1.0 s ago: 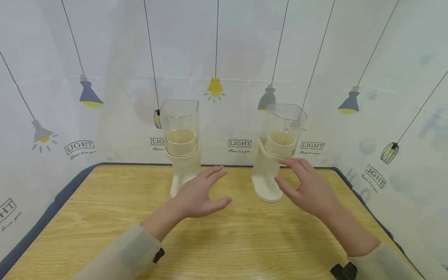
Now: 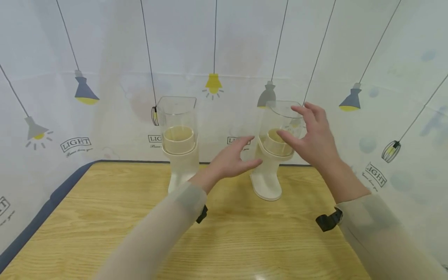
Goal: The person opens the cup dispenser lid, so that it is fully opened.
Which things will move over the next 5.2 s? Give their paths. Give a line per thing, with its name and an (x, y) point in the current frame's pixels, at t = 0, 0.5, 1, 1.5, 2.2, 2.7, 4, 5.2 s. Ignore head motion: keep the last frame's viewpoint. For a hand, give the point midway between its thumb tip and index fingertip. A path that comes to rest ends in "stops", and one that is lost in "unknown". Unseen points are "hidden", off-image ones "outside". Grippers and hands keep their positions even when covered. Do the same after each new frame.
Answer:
cream cup dispenser stand: (270, 165) (270, 165) (269, 168) (268, 170) (269, 173) stops
left hand: (256, 148) (265, 139) (271, 144) (272, 148) stops

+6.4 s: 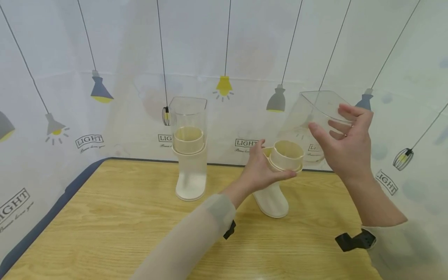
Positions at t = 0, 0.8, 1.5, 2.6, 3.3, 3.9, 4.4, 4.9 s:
clear plastic dispenser lid: (318, 123) (356, 140) (360, 164) (343, 180) (340, 178) (338, 176) stops
right hand: (320, 117) (360, 129) (362, 152) (344, 169) (343, 168) (340, 166) stops

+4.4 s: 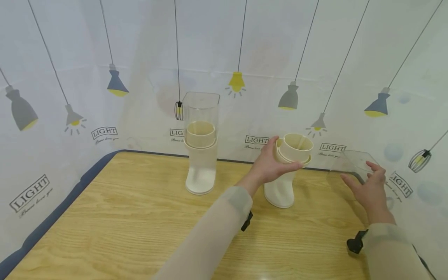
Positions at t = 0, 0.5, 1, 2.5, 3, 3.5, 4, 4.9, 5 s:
left hand: (287, 149) (287, 148) (286, 151) (201, 169) (176, 142) (178, 131) (189, 129) (201, 131) (201, 133)
right hand: (351, 166) (351, 166) (366, 156) (277, 168) (249, 158) (229, 132) (215, 115) (210, 118) (211, 118)

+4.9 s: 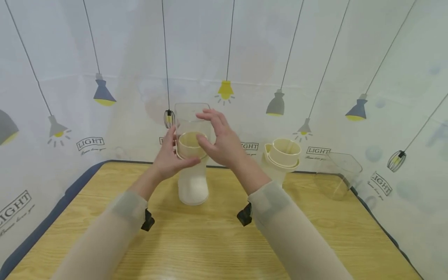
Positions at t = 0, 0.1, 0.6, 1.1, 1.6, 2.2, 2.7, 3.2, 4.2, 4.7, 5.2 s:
clear plastic dispenser lid: (193, 130) (193, 131) (194, 133) (196, 134) (198, 135) (197, 134) (197, 134) (197, 134) (198, 132) (202, 134) (213, 124)
cream cup dispenser stand: (193, 168) (192, 169) (194, 171) (197, 173) (197, 173) stops
left hand: (191, 139) (192, 141) (194, 146) (197, 149) stops
right hand: (200, 126) (201, 127) (204, 130) (205, 132) (201, 132) (201, 128) (201, 127) (202, 127) (204, 128) (206, 127) (223, 118)

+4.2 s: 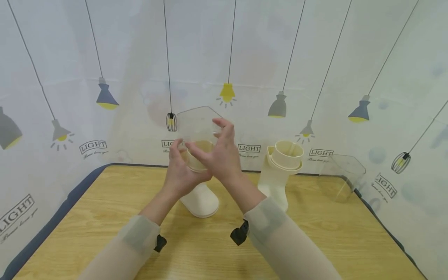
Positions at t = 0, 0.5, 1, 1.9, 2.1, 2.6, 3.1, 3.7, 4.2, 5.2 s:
clear plastic dispenser lid: (200, 135) (204, 136) (215, 127) (280, 128) (295, 133) (315, 153) (318, 176) (323, 201) (335, 208) (365, 212)
right hand: (206, 131) (209, 130) (225, 120) (286, 124) (301, 129) (321, 151) (322, 177) (327, 198) (338, 203) (372, 201)

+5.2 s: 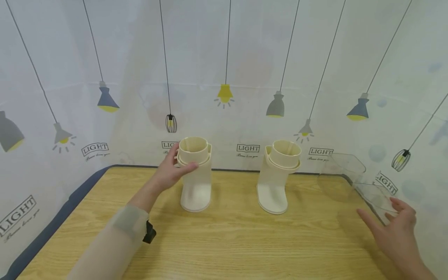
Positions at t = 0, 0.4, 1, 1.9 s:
right hand: (372, 199) (374, 199) (373, 195) (376, 191)

